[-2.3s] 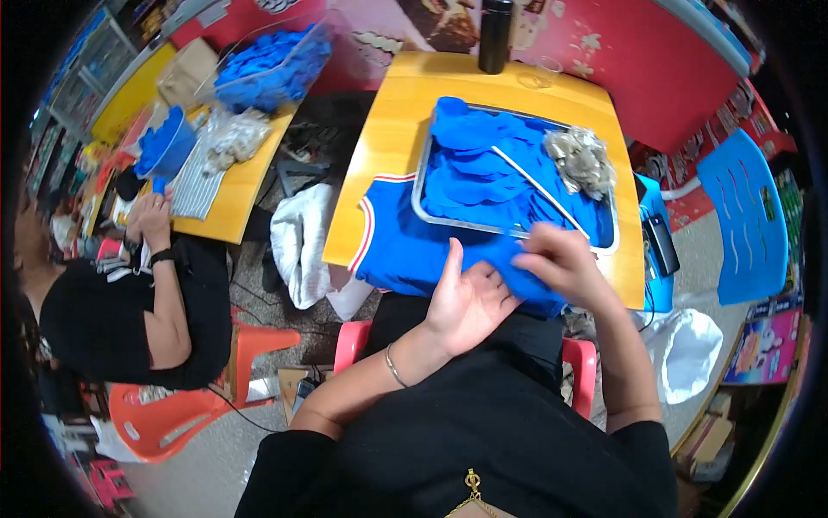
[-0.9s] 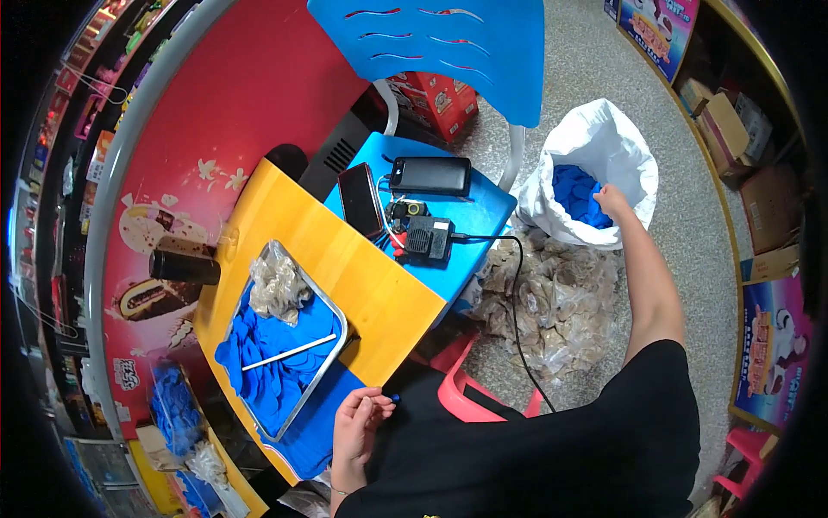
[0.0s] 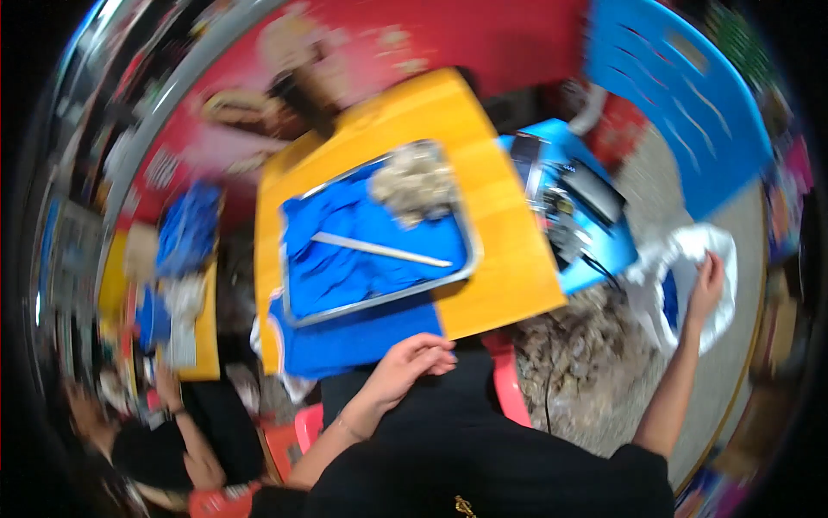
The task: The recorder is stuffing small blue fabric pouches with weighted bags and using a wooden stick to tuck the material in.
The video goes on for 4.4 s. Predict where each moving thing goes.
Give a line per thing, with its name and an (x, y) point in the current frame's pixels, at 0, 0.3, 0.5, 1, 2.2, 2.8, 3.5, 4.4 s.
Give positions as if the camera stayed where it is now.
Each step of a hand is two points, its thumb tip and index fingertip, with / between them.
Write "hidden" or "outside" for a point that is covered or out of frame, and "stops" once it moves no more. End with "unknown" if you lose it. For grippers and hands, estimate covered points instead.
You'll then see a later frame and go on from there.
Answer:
empty blue fabric pouch: hidden hidden (285, 241) (293, 232) (304, 312) (309, 314) (302, 316) (311, 329)
left hand: (440, 346)/(453, 343) (415, 352)/(429, 347) (381, 348)/(395, 340) (326, 343)/(340, 335) (322, 320)/(321, 293) (319, 323)/(321, 331) (329, 335)/(324, 337) (333, 332)/(322, 329)
right hand: (712, 256)/(710, 248) (560, 215)/(555, 207) (391, 254)/(385, 246) (322, 238)/(316, 227) (330, 290)/(332, 281) (338, 318)/(348, 318) (334, 334)/(331, 305) (349, 330)/(337, 319)

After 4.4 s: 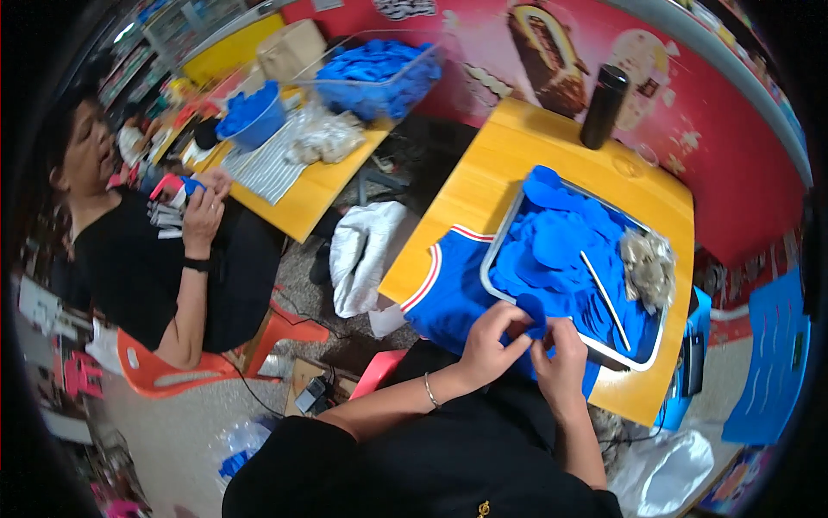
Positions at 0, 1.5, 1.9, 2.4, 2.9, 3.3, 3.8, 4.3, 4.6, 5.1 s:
empty blue fabric pouch: (532, 317) (534, 308) (541, 317) (531, 311) (535, 319) (537, 306) (535, 272) (542, 287) (543, 293) (537, 307)
left hand: (530, 328)/(526, 318) (534, 320)/(531, 306) (538, 326)/(543, 314) (530, 326)/(530, 308) (539, 324)/(536, 309) (527, 316)/(521, 309) (531, 283)/(526, 276) (541, 301)/(534, 295) (531, 308)/(528, 300) (531, 310)/(525, 300)
right hand: (542, 336)/(545, 322) (550, 326)/(549, 318) (550, 330)/(551, 321) (536, 326)/(536, 317) (547, 329)/(545, 320) (571, 302)/(571, 287) (575, 269)/(570, 257) (571, 276)/(573, 259) (580, 285)/(587, 264) (567, 297)/(572, 274)

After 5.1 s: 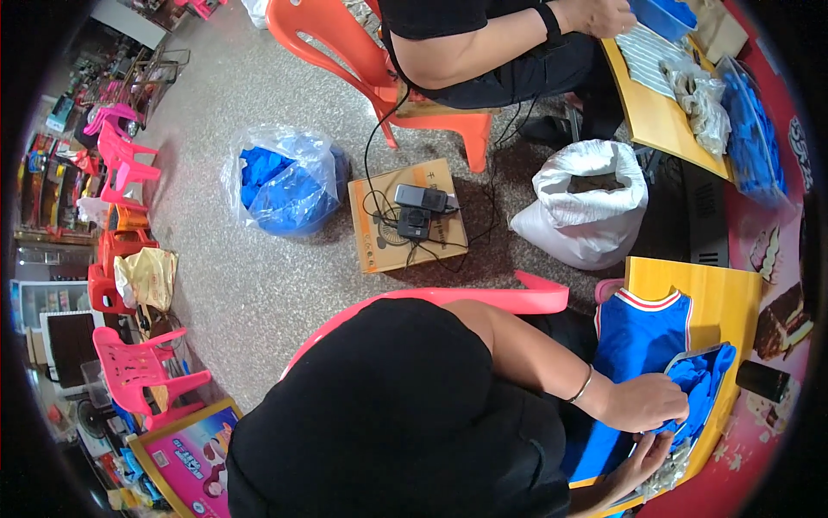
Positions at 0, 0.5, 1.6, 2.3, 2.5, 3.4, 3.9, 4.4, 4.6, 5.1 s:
empty blue fabric pouch: (668, 426) (667, 430) (635, 438) (642, 423) (624, 445) (647, 417) (639, 417) (636, 415) (619, 428) (628, 417)
left hand: (666, 424)/(675, 418) (661, 426)/(667, 423) (631, 448)/(637, 437) (636, 434)/(644, 425) (622, 445)/(635, 442) (648, 417)/(651, 409) (636, 423)/(643, 418) (640, 424)/(642, 417) (624, 436)/(624, 433) (626, 421)/(630, 418)
right hand: (661, 431)/(673, 422) (663, 436)/(672, 429) (637, 444)/(641, 442) (640, 435)/(645, 434) (648, 436)/(648, 435) (635, 431)/(635, 434) (628, 430)/(632, 430) (629, 429)/(642, 420) (613, 432)/(622, 432) (625, 429)/(640, 421)

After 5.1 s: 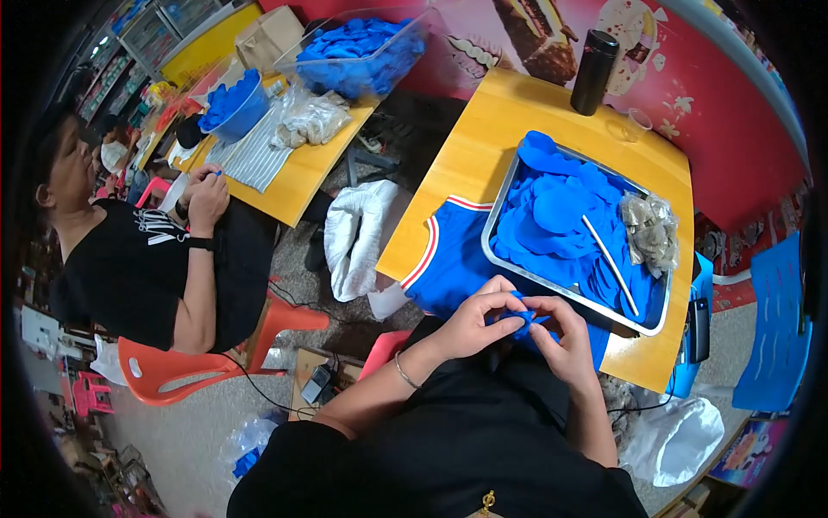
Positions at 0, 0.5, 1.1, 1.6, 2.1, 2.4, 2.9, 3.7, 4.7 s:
empty blue fabric pouch: (520, 319) (521, 325) (514, 317) (525, 313) (527, 303) (531, 311) (537, 305) (522, 302) (518, 298)
left hand: (524, 322)/(527, 314) (523, 322)/(532, 315) (515, 309)/(514, 303) (527, 323)/(530, 304) (524, 314)/(526, 314) (516, 302)/(527, 299) (538, 318)/(528, 299) (519, 307)/(522, 298) (512, 295)/(513, 297)
right hand: (533, 325)/(533, 304) (532, 327)/(541, 314) (527, 324)/(531, 309) (539, 316)/(548, 315) (539, 313)/(549, 308) (551, 303)/(552, 304) (559, 296)/(563, 296) (541, 304)/(549, 301) (533, 310)/(542, 309)

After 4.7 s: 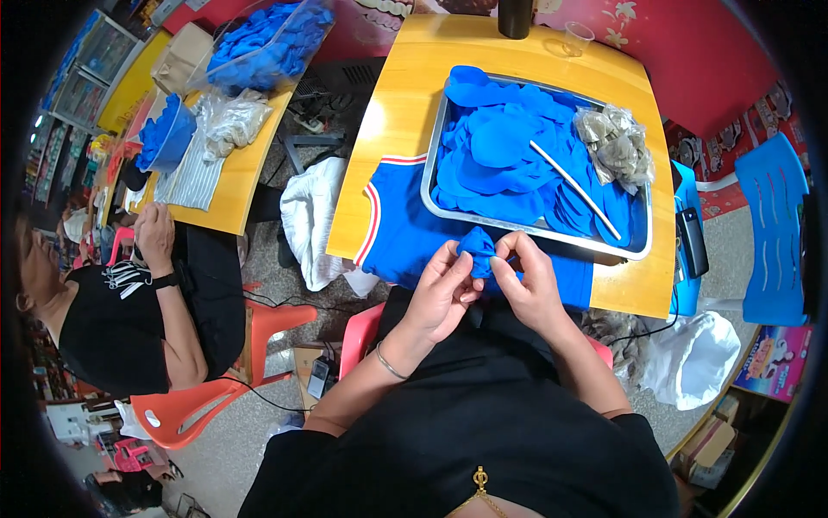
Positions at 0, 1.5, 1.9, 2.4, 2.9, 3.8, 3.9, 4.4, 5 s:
empty blue fabric pouch: (477, 250) (476, 248) (477, 252) (484, 255) (491, 258) (487, 269) (487, 269) (491, 261) (497, 259)
left hand: (468, 249)/(471, 251) (485, 257)/(472, 251) (477, 262)/(475, 247) (485, 264)/(486, 254) (481, 264)/(489, 250) (479, 272)/(494, 262) (474, 268)/(488, 265) (473, 258)/(497, 250) (478, 262)/(499, 245)
right hand: (497, 260)/(507, 257) (501, 253)/(509, 244) (500, 254)/(507, 246) (506, 247)/(508, 238) (509, 245)/(513, 236) (508, 260)/(510, 246) (501, 263)/(504, 247) (513, 246)/(520, 242) (513, 243)/(523, 242)

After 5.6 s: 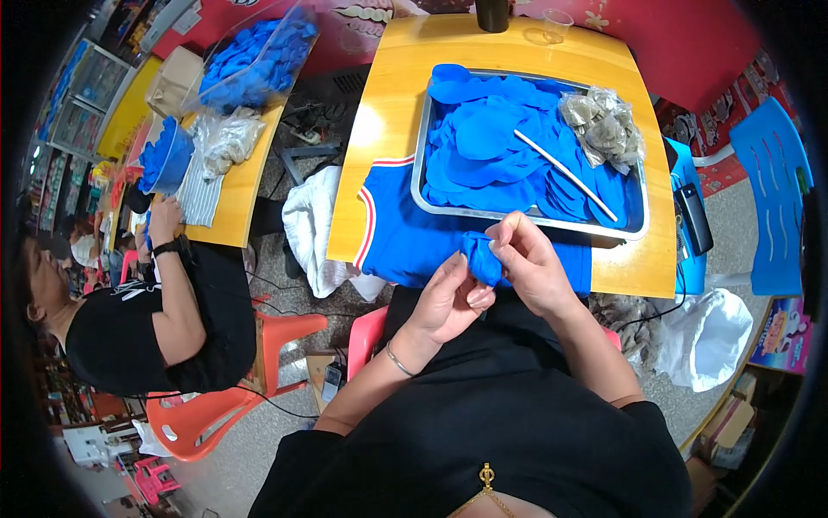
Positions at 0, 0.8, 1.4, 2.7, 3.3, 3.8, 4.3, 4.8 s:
empty blue fabric pouch: (483, 258) (474, 279) (475, 273) (485, 249) (483, 246) (471, 242) (466, 245) (475, 247)
left hand: (465, 252)/(482, 251) (461, 262)/(474, 269) (467, 262)/(486, 254) (493, 273)/(488, 251) (484, 257)/(480, 252) (456, 245)/(471, 233) (456, 242)/(463, 239) (464, 251)/(454, 239)
right hand: (497, 240)/(505, 239) (489, 268)/(497, 258) (491, 263)/(492, 248) (502, 245)/(502, 235) (506, 238)/(509, 232) (486, 263)/(498, 248) (488, 263)/(498, 254) (493, 260)/(505, 252)

